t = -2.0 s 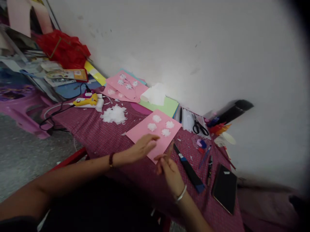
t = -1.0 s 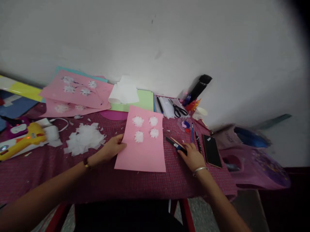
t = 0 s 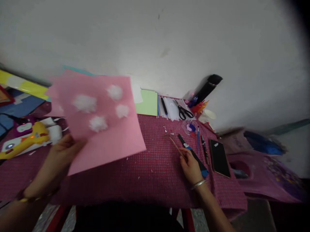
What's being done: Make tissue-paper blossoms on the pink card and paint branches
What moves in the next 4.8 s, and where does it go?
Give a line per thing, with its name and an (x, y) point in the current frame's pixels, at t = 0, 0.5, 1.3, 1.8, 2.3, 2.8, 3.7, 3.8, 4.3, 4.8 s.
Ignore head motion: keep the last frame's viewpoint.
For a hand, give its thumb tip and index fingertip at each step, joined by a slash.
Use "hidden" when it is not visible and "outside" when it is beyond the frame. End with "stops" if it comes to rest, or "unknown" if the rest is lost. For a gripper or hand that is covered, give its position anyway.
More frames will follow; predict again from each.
pink card with four white tissue blossoms: (101, 120) (137, 135) (144, 137) stops
thin blue paintbrush: (198, 141) (198, 141) (198, 141) (198, 141) (198, 136) (200, 135) (171, 134) (170, 134) (168, 132) (168, 135)
left hand: (89, 141)/(88, 134) (123, 142)/(124, 142) (137, 150)/(132, 154) (147, 162)/(141, 162) (146, 162)/(140, 162) (145, 162)/(141, 162) (145, 164)/(139, 164) (145, 163)/(138, 165) (144, 162)/(138, 165) (147, 168)/(139, 164)
right hand: (182, 156)/(179, 150) (180, 155)/(176, 151) (178, 155)/(176, 156) (199, 149)/(197, 149) (195, 143)/(199, 141) (203, 135)/(200, 133) (177, 133)/(176, 134) stops

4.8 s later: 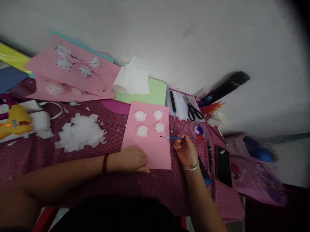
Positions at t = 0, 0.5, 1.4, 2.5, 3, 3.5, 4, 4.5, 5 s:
thin blue paintbrush: (175, 138) (174, 138) (180, 134) (165, 127) (163, 141) (164, 134) (163, 127) (161, 138) (161, 142)
left hand: (149, 173)/(140, 166) (149, 171)/(140, 165) (147, 165)/(140, 165) stops
right hand: (186, 136)/(183, 138) (185, 136)/(181, 138) (183, 138)/(180, 134) (165, 128)/(162, 126) (163, 144)/(159, 140) (164, 137)/(160, 135) (163, 128)/(160, 127) (163, 140)/(158, 138) (163, 144)/(158, 143)

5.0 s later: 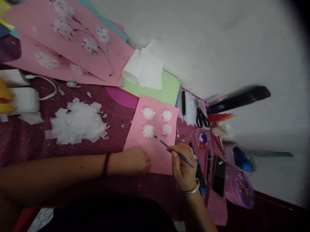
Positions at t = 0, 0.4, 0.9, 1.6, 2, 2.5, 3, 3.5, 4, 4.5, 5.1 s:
thin blue paintbrush: (173, 151) (175, 136) (175, 151) (177, 159) (185, 155) (178, 136) (178, 133) (178, 131) (176, 130) (175, 130) (173, 136)
left hand: (148, 169)/(143, 168) (148, 169)/(143, 168) (148, 168)/(143, 168) (148, 168)/(143, 168) (143, 168)/(143, 169) (150, 176)/(144, 169) (147, 172)/(143, 169) (146, 170)/(146, 169) stops
right hand: (174, 152)/(169, 150) (176, 139)/(171, 135) (176, 153)/(171, 150) (178, 161)/(172, 159) (186, 158)/(179, 155) (179, 137)/(174, 136) unknown

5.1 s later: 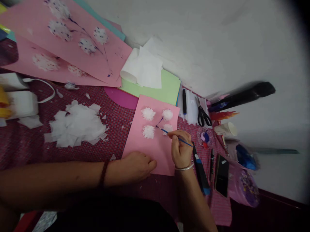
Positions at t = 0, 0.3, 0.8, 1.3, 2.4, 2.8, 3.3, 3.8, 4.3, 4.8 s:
thin blue paintbrush: (174, 136) (174, 136) (172, 133) (168, 131) (168, 132) (172, 134) (174, 135) (179, 130) (176, 132) (184, 130)
right hand: (174, 136)/(169, 136) (177, 135)/(169, 135) (173, 134)/(167, 133) (169, 133)/(164, 131) (169, 133)/(164, 132) (171, 134)/(165, 134) (176, 134)/(169, 135) (179, 130)/(174, 129) (177, 131)/(170, 132) (185, 131)/(179, 129)

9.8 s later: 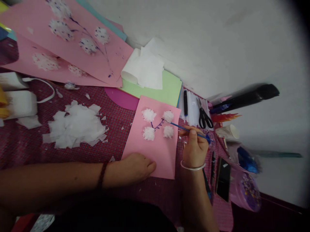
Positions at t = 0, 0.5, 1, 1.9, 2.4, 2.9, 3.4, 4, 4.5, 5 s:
thin blue paintbrush: (189, 130) (182, 131) (180, 130) (179, 131) (178, 132) (179, 133) (181, 132) (182, 125) (190, 123) (180, 117)
right hand: (191, 130)/(184, 128) (180, 131)/(176, 129) (177, 130)/(174, 128) (177, 132)/(174, 130) (175, 132)/(172, 130) (176, 133)/(172, 132) (179, 131)/(175, 131) (184, 125)/(180, 125) (197, 121)/(191, 123) (179, 115)/(174, 118)

